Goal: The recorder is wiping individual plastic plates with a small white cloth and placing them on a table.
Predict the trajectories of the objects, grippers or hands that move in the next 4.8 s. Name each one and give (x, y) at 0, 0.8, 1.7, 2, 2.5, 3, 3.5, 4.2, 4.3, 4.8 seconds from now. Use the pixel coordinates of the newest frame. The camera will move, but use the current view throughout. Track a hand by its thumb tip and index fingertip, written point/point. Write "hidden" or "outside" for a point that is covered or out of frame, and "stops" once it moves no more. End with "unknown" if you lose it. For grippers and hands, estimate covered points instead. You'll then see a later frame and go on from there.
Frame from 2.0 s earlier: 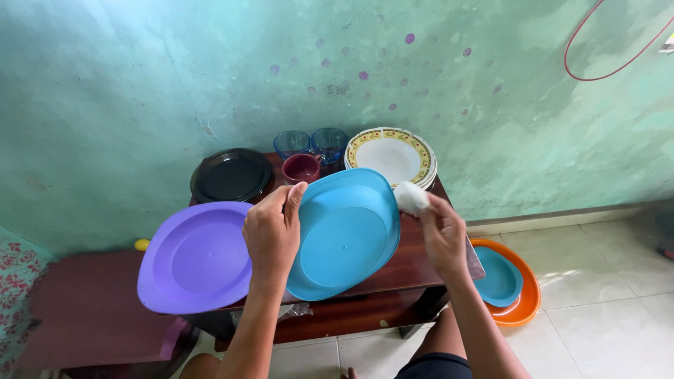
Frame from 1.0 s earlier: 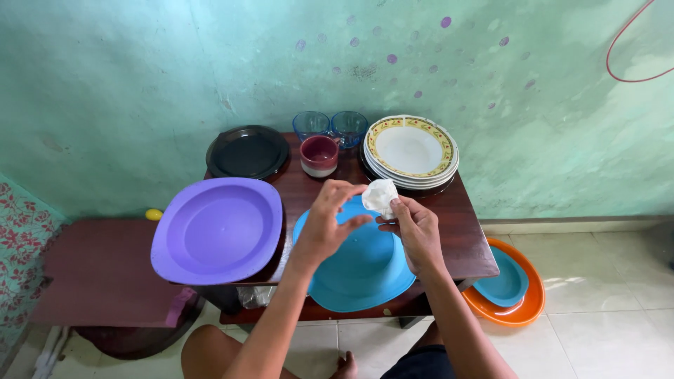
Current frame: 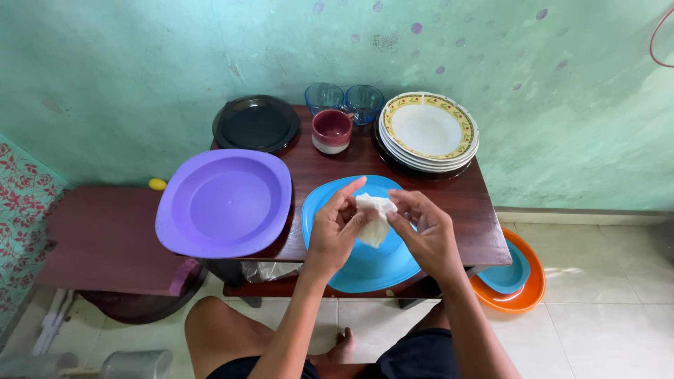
small white cloth: (374, 218) (378, 225) (388, 218) (405, 195) (366, 180) (413, 211) (393, 190) (376, 181) (385, 188) (379, 212)
left hand: (370, 211)/(365, 183) (370, 215)/(377, 215) (382, 216)/(380, 212) (362, 194)/(343, 173) (355, 201)/(340, 179) (359, 201)/(346, 181) (361, 198)/(350, 181) (354, 197)/(349, 180) (347, 194)/(346, 176) (373, 251)/(374, 212)
right hand: (395, 217)/(397, 188) (391, 223)/(387, 218) (410, 210)/(401, 184) (421, 200)/(413, 182) (382, 186)/(371, 173) (424, 224)/(413, 205) (405, 203)/(393, 187) (387, 191)/(376, 176) (398, 210)/(382, 192) (393, 253)/(381, 221)

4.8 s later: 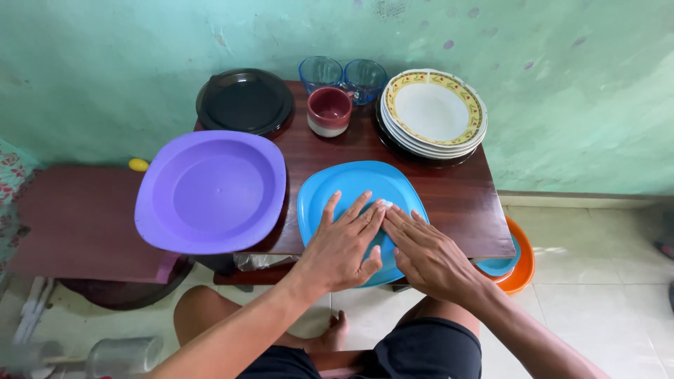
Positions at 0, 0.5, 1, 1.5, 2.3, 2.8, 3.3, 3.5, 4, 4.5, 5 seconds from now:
blue plastic plate: (362, 223) (354, 229) (382, 208) (375, 215) (399, 209) (374, 213) (399, 205) (386, 207) (388, 210) (382, 216) (387, 210)
small white cloth: (384, 206) (366, 188) (379, 203) (382, 187) (380, 180) (393, 184) (376, 202) (400, 208) (377, 168) (392, 216) (377, 166)
left hand: (377, 249)/(379, 205) (359, 227)/(360, 188) (375, 256)/(375, 211) (376, 219)/(375, 186) (373, 218)/(372, 183) (388, 223)/(387, 186) (374, 249)/(371, 208) (394, 252)/(394, 213) (369, 198)/(372, 168) (388, 252)/(388, 215) (370, 195)/(373, 170)
right hand: (399, 253)/(386, 216) (373, 232)/(366, 203) (399, 249)/(385, 214) (385, 226)/(383, 195) (387, 220)/(381, 189) (404, 218)/(396, 191) (395, 244)/(381, 213) (419, 244)/(406, 219) (387, 193)/(380, 173) (406, 251)/(395, 224) (386, 189)/(381, 171)

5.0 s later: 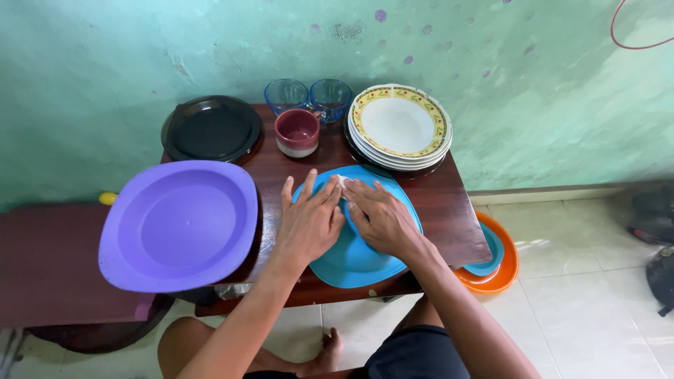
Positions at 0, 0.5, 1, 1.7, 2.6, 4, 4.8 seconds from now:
blue plastic plate: (357, 225) (350, 224) (349, 224) (353, 226) (358, 227) (350, 225) (334, 241)
small white cloth: (341, 183) (366, 228) (349, 178) (374, 219) (365, 235) (364, 195) (382, 215)
left hand: (338, 213)/(338, 188) (365, 265)/(364, 232) (348, 200)/(346, 179) (367, 249)/(369, 220) (362, 273)/(362, 240) (357, 210)/(343, 180) (327, 214)/(310, 183)
right hand: (352, 206)/(346, 188) (383, 262)/(372, 237) (359, 200)/(355, 179) (390, 248)/(378, 224) (389, 266)/(373, 240) (379, 216)/(372, 198) (394, 229)/(386, 214)

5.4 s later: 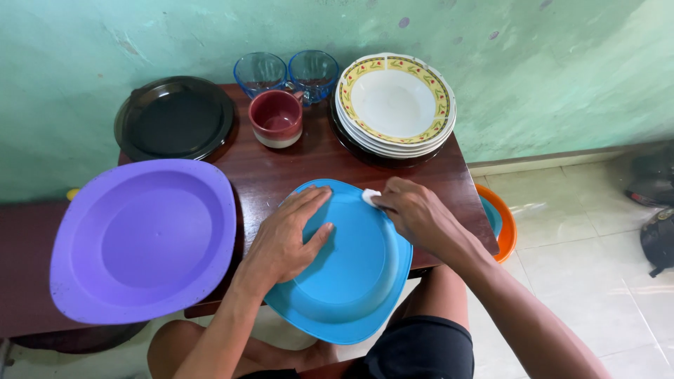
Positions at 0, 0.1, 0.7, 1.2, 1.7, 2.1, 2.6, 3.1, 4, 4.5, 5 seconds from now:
blue plastic plate: (337, 260) (335, 257) (339, 253) (331, 255) (333, 252) (332, 253) (332, 256) (333, 252) (332, 250) (329, 245) (326, 261)
small white cloth: (371, 197) (389, 212) (346, 179) (373, 195) (373, 192) (332, 177) (400, 223) (343, 179) (331, 172) (387, 216) (362, 200)
left hand: (329, 224)/(322, 188) (333, 223)/(326, 189) (329, 206)/(317, 188) (329, 196)/(314, 184) (310, 195)/(303, 188) (309, 198)/(303, 190) (309, 196)/(303, 191) (308, 198)/(304, 190) (308, 195)/(304, 189) (325, 190)/(316, 194) (326, 200)/(325, 191)
right hand: (385, 210)/(370, 198) (403, 227)/(387, 213) (366, 186)/(346, 181) (387, 205)/(372, 196) (388, 200)/(369, 191) (353, 181)/(335, 178) (404, 227)/(402, 223) (362, 182)/(345, 179) (355, 185)/(334, 180) (398, 225)/(389, 215) (387, 216)/(366, 203)

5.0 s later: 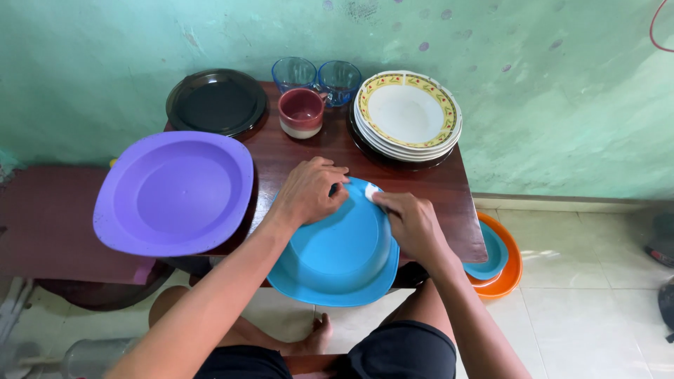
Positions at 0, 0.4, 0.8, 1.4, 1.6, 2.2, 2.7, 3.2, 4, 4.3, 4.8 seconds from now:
blue plastic plate: (334, 241) (334, 242) (329, 233) (337, 242) (336, 244) (342, 244) (345, 243) (350, 244) (349, 244) (348, 252) (355, 246)
small white cloth: (373, 193) (384, 207) (347, 178) (357, 184) (382, 201) (379, 194) (352, 182) (399, 206) (368, 184) (381, 201) (366, 183)
left hand: (341, 187)/(342, 180) (344, 211)/(321, 182) (330, 203)/(321, 175) (346, 198)/(340, 178) (340, 192)/(334, 181) (340, 186)/(340, 181) (341, 184)/(341, 181) (346, 189)/(346, 183) (349, 187)/(346, 188) (344, 190)/(345, 189) (339, 186)/(336, 179)
right hand: (393, 210)/(377, 196) (399, 230)/(389, 207) (356, 191)/(348, 176) (365, 205)/(360, 183) (390, 226)/(384, 202) (392, 214)/(382, 195) (374, 194)/(355, 180) (405, 221)/(398, 203) (386, 196)/(368, 185) (395, 207)/(379, 197) (375, 184)/(364, 178)

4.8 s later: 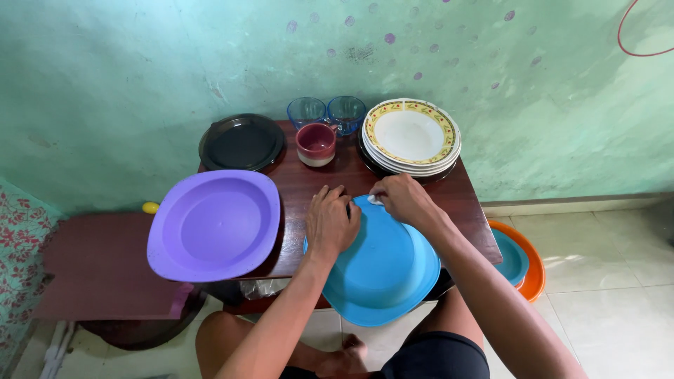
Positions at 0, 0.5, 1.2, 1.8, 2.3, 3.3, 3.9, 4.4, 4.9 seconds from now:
blue plastic plate: (372, 259) (368, 250) (370, 258) (369, 258) (372, 258) (370, 263) (358, 242) (355, 238) (358, 233)
small white cloth: (375, 199) (383, 196) (380, 196) (400, 208) (396, 200) (395, 205) (409, 211) (390, 202) (394, 198)
left hand: (350, 204)/(347, 198) (344, 199)/(341, 197) (348, 205)/(346, 200) (348, 204)/(345, 200) (353, 204)/(350, 200) (353, 208)/(348, 202) (359, 210)/(340, 188) (332, 202)/(329, 194) (337, 217)/(319, 191)
right hand: (383, 199)/(373, 195) (389, 206)/(382, 202) (388, 197)/(381, 196) (406, 199)/(410, 203) (405, 197)/(401, 199) (402, 208)/(401, 207) (410, 215)/(405, 209) (401, 208)/(391, 198) (404, 201)/(398, 190)

